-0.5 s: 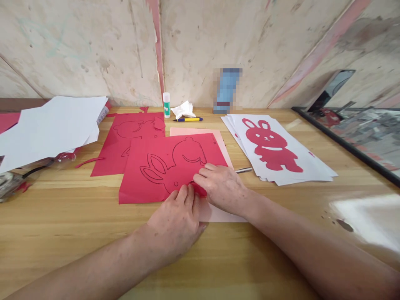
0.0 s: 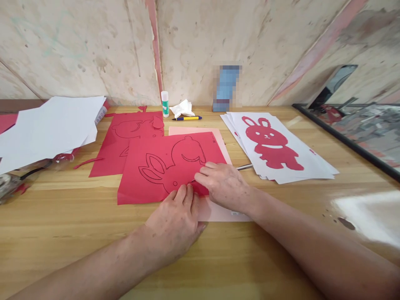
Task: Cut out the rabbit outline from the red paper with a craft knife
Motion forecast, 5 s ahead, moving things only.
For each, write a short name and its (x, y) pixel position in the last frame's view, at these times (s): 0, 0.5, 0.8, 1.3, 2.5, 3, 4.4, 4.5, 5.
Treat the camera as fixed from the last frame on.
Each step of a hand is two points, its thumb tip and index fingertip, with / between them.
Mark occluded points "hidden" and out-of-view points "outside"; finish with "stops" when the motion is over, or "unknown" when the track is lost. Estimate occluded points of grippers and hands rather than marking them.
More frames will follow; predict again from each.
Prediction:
silver craft knife: (241, 167) (242, 162) (242, 158) (243, 158) (241, 161) (241, 163) (238, 168) stops
left hand: (203, 220)/(197, 197) (204, 221)/(197, 198) (204, 220)/(197, 195) (203, 220)/(196, 198) (185, 230)/(191, 195) (185, 228)/(192, 196) unknown
right hand: (209, 181)/(204, 186) (214, 177)/(208, 184) (216, 175)/(209, 181) (217, 175)/(211, 181) (213, 176)/(202, 179) (213, 176)/(204, 180) (209, 180)/(201, 183) stops

